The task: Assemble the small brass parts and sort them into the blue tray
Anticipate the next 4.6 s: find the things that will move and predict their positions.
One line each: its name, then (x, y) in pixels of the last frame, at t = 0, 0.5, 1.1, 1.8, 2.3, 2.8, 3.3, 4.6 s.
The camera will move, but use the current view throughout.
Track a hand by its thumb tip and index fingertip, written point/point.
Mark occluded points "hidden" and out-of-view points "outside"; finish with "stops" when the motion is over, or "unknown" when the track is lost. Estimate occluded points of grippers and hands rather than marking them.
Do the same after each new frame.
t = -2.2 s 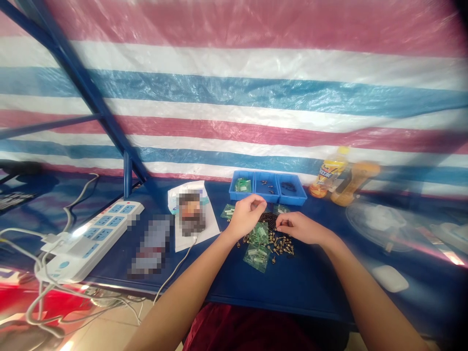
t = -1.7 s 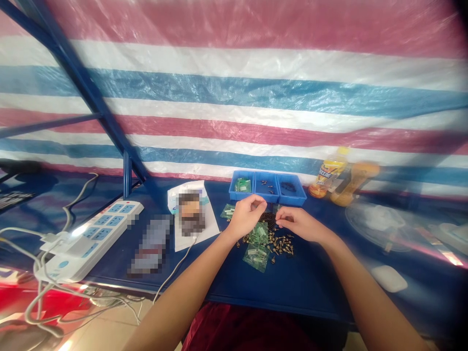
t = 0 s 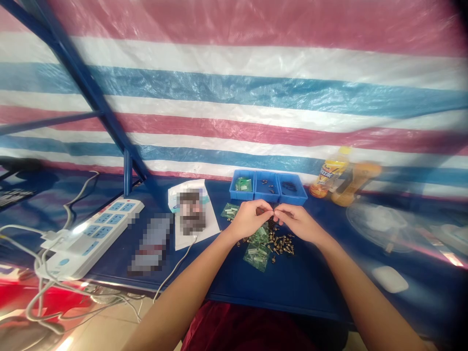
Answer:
left hand: (273, 212)/(274, 215) (273, 213)/(274, 215) (273, 213)/(273, 214) (273, 213)/(273, 214) (273, 212)/(272, 213) (273, 212)/(272, 213) (272, 211)/(271, 209) (266, 204)/(267, 201)
right hand: (276, 214)/(275, 221) (276, 214)/(274, 216) (277, 211)/(278, 220) (276, 212)/(276, 212) (276, 212)/(276, 212) (277, 209)/(277, 218) (276, 213)/(276, 212) (290, 204)/(298, 214)

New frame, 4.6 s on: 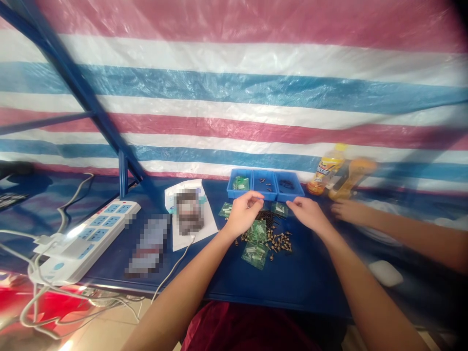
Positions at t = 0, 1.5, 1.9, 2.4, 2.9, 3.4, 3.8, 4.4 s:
small brass part: hidden hidden hidden hidden (283, 247) (279, 228) (274, 216) (275, 211)
left hand: (263, 203)/(264, 200) (262, 204)/(264, 202) (265, 206)/(266, 205) (265, 207)/(267, 206) (265, 206)/(266, 205) (269, 209)/(270, 209) (275, 216)/(276, 217) (273, 214)/(272, 215)
right hand: (287, 202)/(295, 212) (306, 247)/(305, 250) (299, 186)/(306, 181) (286, 240)/(289, 239) (289, 249)/(287, 248) (283, 231)/(284, 233) (276, 218)/(277, 220) (278, 207)/(278, 216)

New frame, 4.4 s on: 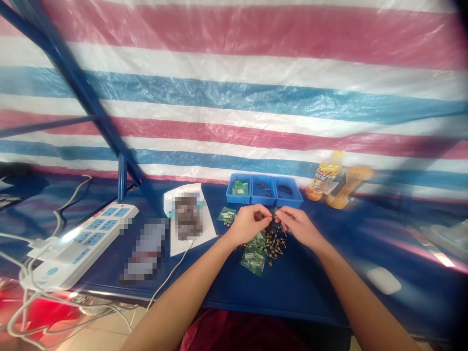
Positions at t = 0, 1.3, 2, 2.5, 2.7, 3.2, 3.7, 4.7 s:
small green plastic packet: (278, 214) (278, 214) (278, 214) (278, 211) (275, 208) (269, 213) (271, 207) (276, 208)
left hand: (272, 219)/(271, 221) (267, 210)/(267, 209) (264, 208)/(264, 210) (265, 210)/(265, 211) (272, 216)/(270, 210) (272, 219)/(262, 226) (273, 217)/(266, 222) (274, 217)/(270, 221)
right hand: (277, 213)/(277, 221) (286, 205)/(292, 217) (288, 216)/(284, 216) (285, 211)/(280, 210) (283, 208)/(281, 208) (272, 218)/(271, 219) (275, 213)/(276, 216) (276, 213)/(278, 216)

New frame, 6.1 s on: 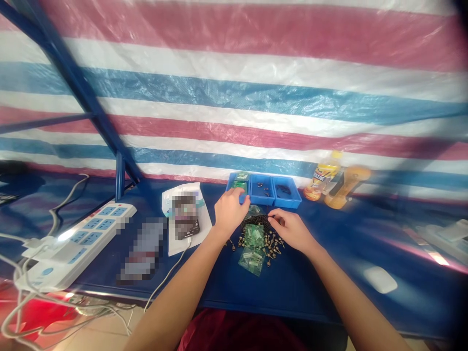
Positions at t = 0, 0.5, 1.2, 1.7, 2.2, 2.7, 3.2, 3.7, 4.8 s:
small green plastic packet: (254, 211) (254, 211) (255, 211) (255, 211) (262, 202) stops
left hand: (246, 194)/(244, 190) (258, 187)/(246, 180) (262, 199)/(263, 195) (253, 203)/(256, 203) (263, 205)/(260, 211) (264, 205)/(261, 210) (262, 206)/(260, 211) (263, 209)/(265, 207) (261, 208)/(257, 214)
right hand: (271, 219)/(268, 219) (272, 219)/(268, 219) (264, 218)/(255, 215) (263, 212)/(257, 211) (268, 203)/(265, 202) (266, 206)/(265, 209) (263, 211)/(262, 207) (263, 210)/(265, 204) (261, 212)/(262, 212)

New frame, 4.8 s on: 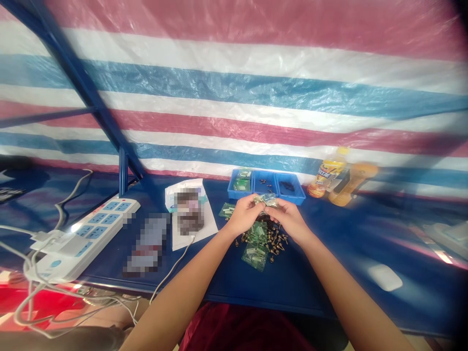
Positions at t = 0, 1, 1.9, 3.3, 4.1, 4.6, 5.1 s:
small green plastic packet: (266, 201) (267, 204) (269, 202) (269, 204) (265, 203) (244, 176) (244, 176)
left hand: (264, 204)/(260, 210) (270, 203)/(266, 209) (269, 203)/(262, 211) (268, 202)/(260, 211) (260, 199)/(259, 202) (236, 179)/(229, 172) (249, 199)/(246, 189)
right hand: (264, 208)/(265, 208) (270, 202)/(270, 207) (273, 199)/(275, 207) (278, 197)/(274, 212) (273, 201)/(271, 196) (271, 200)/(269, 198) (265, 217)/(260, 209)

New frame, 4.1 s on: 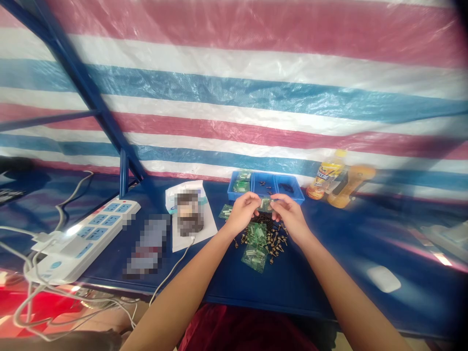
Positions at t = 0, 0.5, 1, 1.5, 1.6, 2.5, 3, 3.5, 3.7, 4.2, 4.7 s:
small green plastic packet: (265, 205) (244, 178) stops
bunch of green plastic packets: (257, 235) (257, 235) (257, 235) (257, 233) (257, 230) (271, 207) (271, 207) stops
left hand: (261, 201)/(259, 204) (236, 181)/(230, 174) (249, 201)/(246, 191) (250, 197)/(247, 188) (252, 196)/(250, 189) (272, 211)/(260, 217) (272, 212)/(260, 217) (275, 214)/(268, 217) (272, 211)/(269, 217) (273, 213)/(266, 221) (275, 214)/(272, 220)
right hand: (273, 203)/(271, 198) (271, 202)/(269, 200) (265, 219)/(260, 211) (257, 232)/(263, 226) (257, 231)/(264, 227) (268, 208)/(270, 210) (269, 208)/(273, 214) (272, 205)/(273, 209) stops

